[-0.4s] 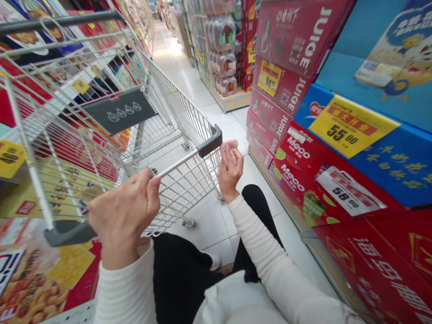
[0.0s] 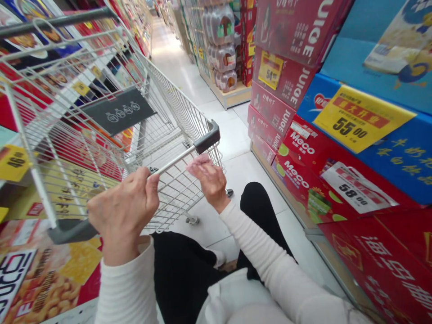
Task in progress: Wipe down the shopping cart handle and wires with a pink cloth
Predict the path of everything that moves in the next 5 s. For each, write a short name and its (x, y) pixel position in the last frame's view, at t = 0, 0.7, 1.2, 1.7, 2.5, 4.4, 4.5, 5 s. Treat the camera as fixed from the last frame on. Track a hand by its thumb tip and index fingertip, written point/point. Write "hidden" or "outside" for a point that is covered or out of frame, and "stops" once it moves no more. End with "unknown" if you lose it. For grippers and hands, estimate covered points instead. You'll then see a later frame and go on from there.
metal wire shopping cart: (125, 136) (124, 134) (126, 134) (126, 132) (131, 132) stops
pink cloth: (198, 163) (209, 158) (217, 154) (221, 154) (211, 168) (224, 167) (221, 171) (221, 168)
left hand: (150, 174)/(143, 185) (181, 189)/(171, 175) (182, 188)/(172, 173) (181, 186)/(172, 173) (184, 184)/(171, 173) (185, 184)/(172, 171) (186, 183)/(173, 170) (184, 193)/(172, 184)
right hand: (197, 173)/(189, 166) (205, 166)/(202, 154) (215, 163)/(212, 152) (219, 160)/(218, 150) (207, 175)/(204, 165) (224, 172)/(223, 162) (218, 176)/(217, 166) (219, 175)/(219, 165)

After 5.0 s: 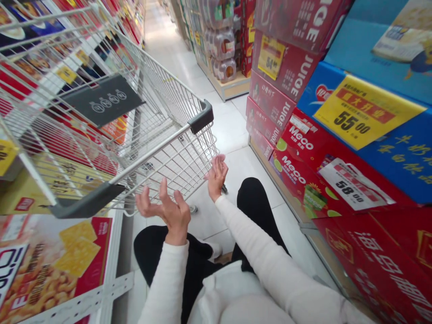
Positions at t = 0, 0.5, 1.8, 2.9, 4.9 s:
pink cloth: (217, 163) (214, 163) (196, 159) (199, 128) (167, 174)
left hand: (176, 190)/(163, 180) (176, 197)/(163, 187) (177, 199)/(167, 184) (181, 197)/(171, 184) unknown
right hand: (214, 171)/(215, 160) (210, 171)/(210, 160) (193, 170)/(191, 157) (195, 148)/(190, 128) (166, 188)/(153, 189)

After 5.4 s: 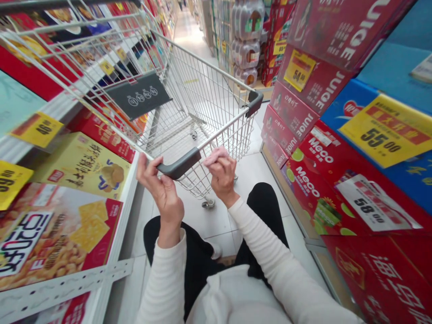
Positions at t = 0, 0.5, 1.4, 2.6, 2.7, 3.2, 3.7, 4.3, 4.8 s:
pink cloth: (215, 157) (195, 166) (203, 173) (233, 142) (232, 152) (222, 171) (212, 176) (194, 190) (208, 191)
right hand: (211, 169)/(202, 167) (193, 185)/(188, 178) (199, 180)/(194, 179) (233, 154)/(231, 139) (231, 161)/(232, 146) (220, 182)/(218, 167) (209, 193)/(205, 179) (193, 200)/(182, 196) (210, 196)/(203, 195)

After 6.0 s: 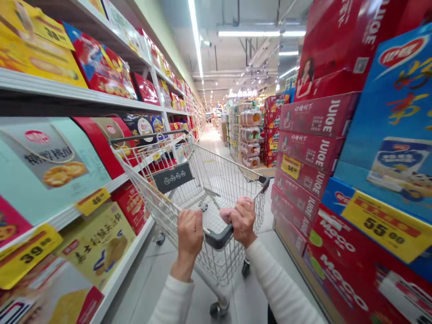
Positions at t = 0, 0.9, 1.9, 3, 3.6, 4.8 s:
metal wire shopping cart: (192, 193) (185, 204) (191, 200) (194, 200) stops
pink cloth: (231, 212) (267, 191) (263, 192) (277, 179) (284, 187) (250, 195)
left hand: (199, 213)/(201, 229) (237, 202)/(229, 203) (237, 190)/(232, 200) (250, 192)/(238, 198) (256, 195)/(239, 205) (244, 195)/(236, 204)
right hand: (236, 216)/(229, 223) (275, 190)/(271, 201) (258, 192)/(265, 197) (278, 177)/(274, 179) (287, 186)/(281, 188) (251, 206)/(254, 189)

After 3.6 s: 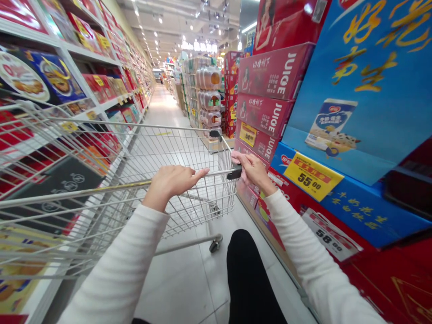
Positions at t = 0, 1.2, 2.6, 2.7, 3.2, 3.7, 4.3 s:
pink cloth: (238, 159) (200, 173) (214, 184) (215, 183) (206, 175) (194, 186) (214, 194)
left hand: (208, 171)/(190, 185) (193, 173)/(186, 184) (191, 174)/(187, 182) (192, 174)/(188, 182) (192, 175)/(189, 185) (198, 165)/(196, 175) (193, 190)/(197, 178)
right hand: (240, 158)/(235, 161) (202, 185)/(203, 165) (217, 194)/(207, 184) (218, 194)/(208, 184) (206, 194)/(198, 181) (194, 199)/(184, 188) (214, 207)/(207, 197)

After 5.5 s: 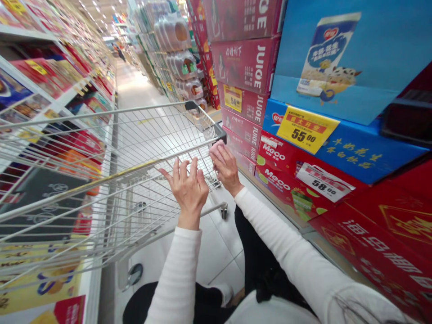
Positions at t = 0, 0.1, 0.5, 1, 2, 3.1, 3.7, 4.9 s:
metal wire shopping cart: (116, 177) (117, 177) (122, 172) (125, 171) (120, 174) (114, 175) stops
pink cloth: (216, 148) (218, 154) (224, 145) (222, 163) (218, 166) (205, 158) (188, 162) (206, 187)
left hand: (198, 171)/(197, 158) (199, 171)/(197, 158) (200, 172)/(197, 158) (200, 171)/(195, 157) (182, 179)/(178, 163) (183, 180)/(178, 161) (177, 201)/(176, 181) (183, 202)/(179, 182)
right hand: (219, 167)/(210, 157) (217, 168)/(211, 159) (225, 158)/(218, 150) (227, 161)/(220, 153) (222, 175)/(209, 167) (211, 175)/(197, 164) (198, 179)/(182, 169) (212, 196)/(200, 188)

